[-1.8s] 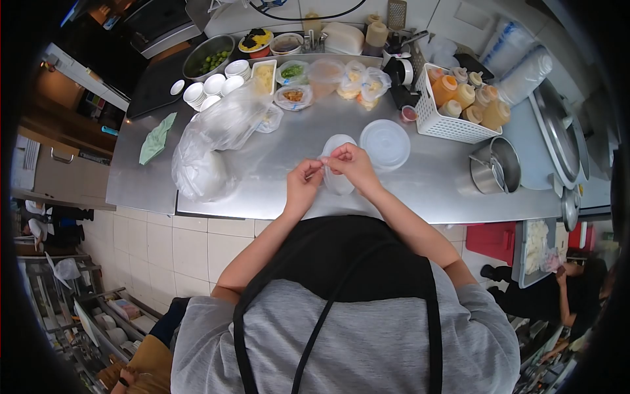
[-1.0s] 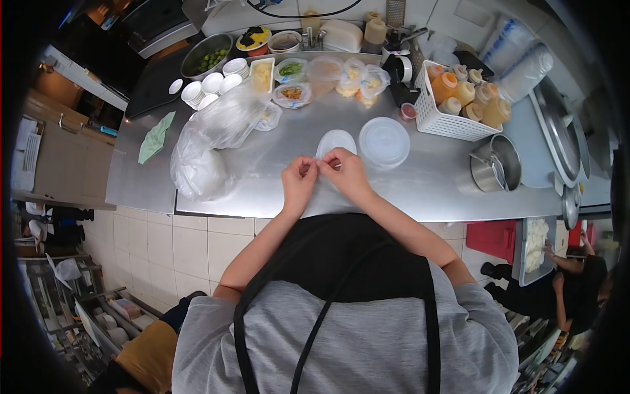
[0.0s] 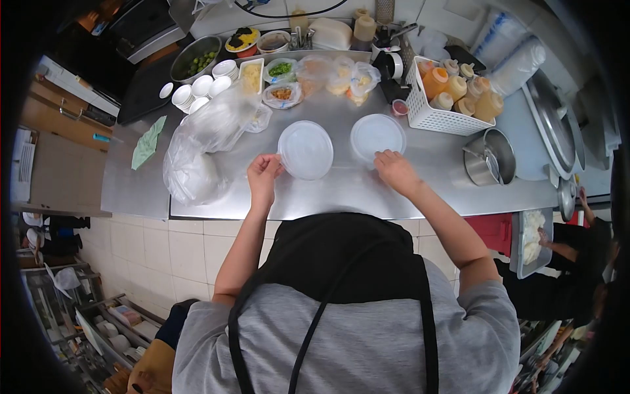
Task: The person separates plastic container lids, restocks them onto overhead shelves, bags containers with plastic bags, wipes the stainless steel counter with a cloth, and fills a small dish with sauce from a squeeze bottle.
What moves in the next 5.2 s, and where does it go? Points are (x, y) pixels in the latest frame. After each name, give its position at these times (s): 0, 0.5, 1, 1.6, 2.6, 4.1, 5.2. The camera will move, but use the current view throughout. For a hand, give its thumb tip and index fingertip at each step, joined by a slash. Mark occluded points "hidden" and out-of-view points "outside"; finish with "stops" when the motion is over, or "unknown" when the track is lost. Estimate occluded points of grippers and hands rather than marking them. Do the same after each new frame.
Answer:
small bunch of clear plastic lids: (305, 150) (306, 151) (322, 144) (298, 144) (319, 146) (315, 140) (313, 148)
clear plastic lid: hidden hidden hidden hidden hidden (342, 133) (377, 136)
left hand: (276, 156)/(279, 157) (280, 157)/(282, 158) (301, 157)/(304, 157) (276, 158)/(280, 160) (308, 160)/(314, 158) (290, 155)/(295, 155) (294, 160)/(298, 161)
right hand: (383, 168)/(380, 162) (371, 169)/(370, 162) (314, 163)/(317, 160) (374, 147)/(374, 144) (318, 161)/(319, 155) (356, 141)/(357, 138) (339, 165)/(339, 158)

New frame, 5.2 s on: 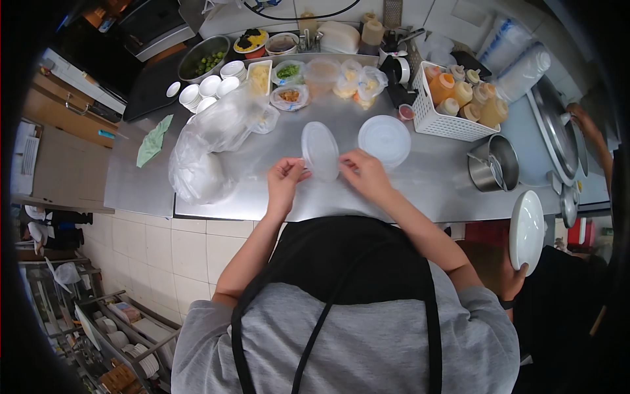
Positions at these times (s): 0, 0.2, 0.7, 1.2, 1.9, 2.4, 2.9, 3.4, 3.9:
small bunch of clear plastic lids: (320, 151) (330, 148) (329, 147) (323, 146) (310, 149) (320, 146) (330, 144) (336, 143) (316, 147)
left hand: (301, 161)/(305, 163) (312, 163)/(319, 164) (314, 168)/(322, 164) (313, 163)/(317, 163) (288, 163)/(291, 164) (303, 159)/(305, 160) (318, 170)/(327, 165) (321, 169)/(327, 167) (294, 161)/(297, 161)
right hand: (346, 168)/(346, 161) (325, 171)/(326, 165) (330, 168)/(329, 165) (335, 165)/(336, 161) (382, 175)/(382, 169) (361, 163)/(361, 157) (331, 169)/(330, 163) (333, 169)/(333, 164) (363, 154)/(362, 148)

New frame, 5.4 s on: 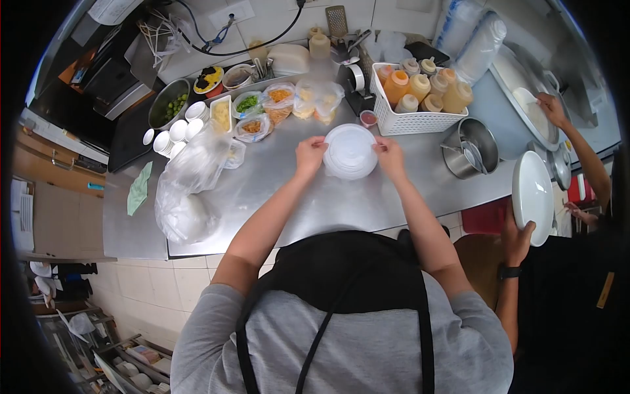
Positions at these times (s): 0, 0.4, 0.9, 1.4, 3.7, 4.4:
stack of round translucent lids: (349, 152) (349, 152) (345, 152) (338, 79) hidden hidden
clear plastic bag of lids: (187, 192) (187, 192) (187, 192) (187, 192) (187, 192) (166, 213)
left hand: (327, 145)/(325, 140) (328, 143)/(328, 147) (320, 136)/(318, 145) (338, 155)/(367, 123) unknown
right hand: (374, 144)/(376, 135) (367, 139)/(374, 142) (362, 134)/(353, 137) (379, 65)/(361, 63) (273, 39)/(269, 0) (100, 209)/(103, 203)

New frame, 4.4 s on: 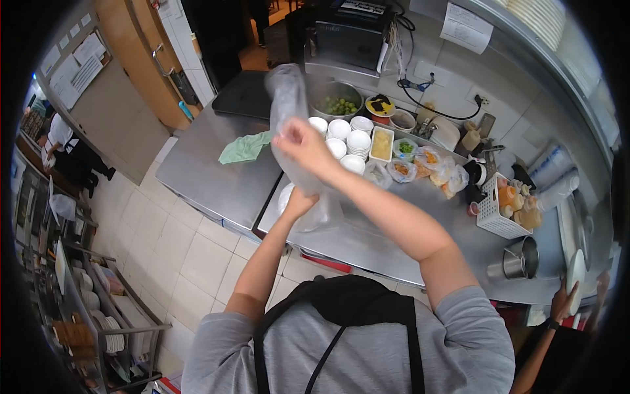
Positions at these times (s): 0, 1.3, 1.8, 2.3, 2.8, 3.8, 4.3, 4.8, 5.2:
clear plastic bag of lids: (307, 192) (459, 185) (397, 220) (393, 233) (392, 233) (383, 224) (386, 227) (377, 223) (394, 218)
left hand: (323, 196)/(317, 180) (498, 166)/(498, 164) (431, 207)/(427, 196) (424, 218)/(428, 207) (409, 209)/(414, 201) (374, 258)/(394, 241) (383, 253)/(394, 240) (375, 215)/(380, 209) (393, 235)/(403, 209)
right hand: (276, 141)/(285, 139) (417, 166)/(409, 162) (439, 194)/(436, 184) (440, 222)/(442, 213) (426, 221)/(431, 212) (398, 258)/(400, 243) (399, 257)/(402, 242) (396, 244)/(405, 225) (409, 237)/(418, 217)

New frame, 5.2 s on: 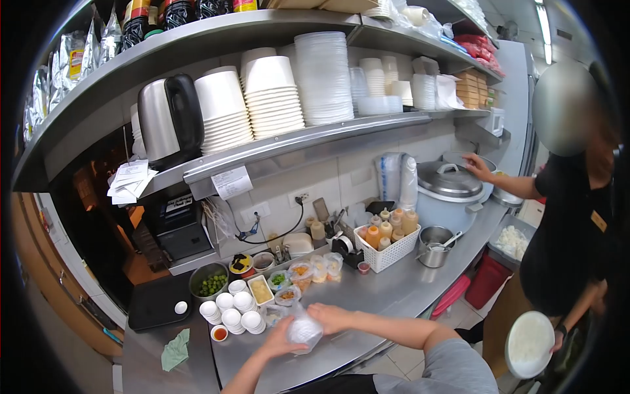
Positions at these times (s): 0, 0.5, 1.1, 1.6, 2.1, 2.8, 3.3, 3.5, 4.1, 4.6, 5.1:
clear plastic bag of lids: (303, 329) (278, 245) (254, 143) (355, 63) (431, 34) (420, 24) (413, 14) (410, 10) outside outside (425, 2)
plastic sleeve of white paper bowls: (379, 9) (379, 9) (379, 9) (379, 9) (423, 19) (442, 28) (402, 210) (369, 284) (375, 278) stops
left hand: (303, 341)/(294, 321) (260, 270)/(252, 229) (227, 169)/(215, 115) (350, 92)/(338, 28) (440, 26)/(445, 4) (434, 12)/outside unknown
right hand: (318, 332)/(310, 316) (351, 240)/(336, 189) (411, 70)/(411, 47) (388, 16)/outside (435, 11)/outside (454, 25)/(465, 14) unknown

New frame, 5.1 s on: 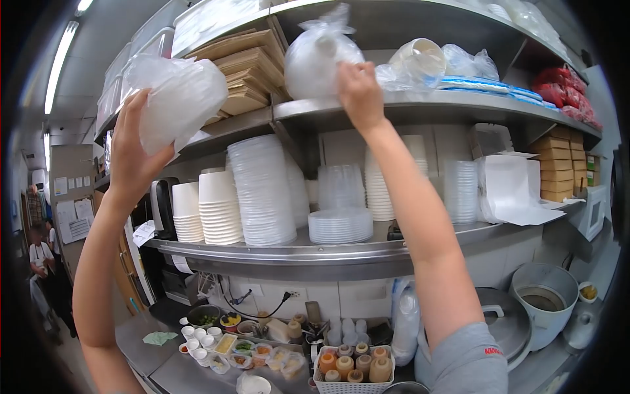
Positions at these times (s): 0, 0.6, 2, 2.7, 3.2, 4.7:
clear plastic bag of lids: (179, 98) (165, 116) (318, 89) hidden hidden (245, 121)
plastic sleeve of white paper bowls: (254, 385) (254, 385) (254, 385) (254, 385) (254, 385) (330, 127)
knotted plastic bag of white containers: (322, 61) (364, 28) (360, 66) hidden hidden hidden
left hand: (160, 140)/(147, 87) (157, 145)/(141, 98) (312, 99)/(316, 62) unknown
right hand: (338, 82)/(339, 81) (370, 28)/(367, 23) (372, 60)/(371, 50) unknown

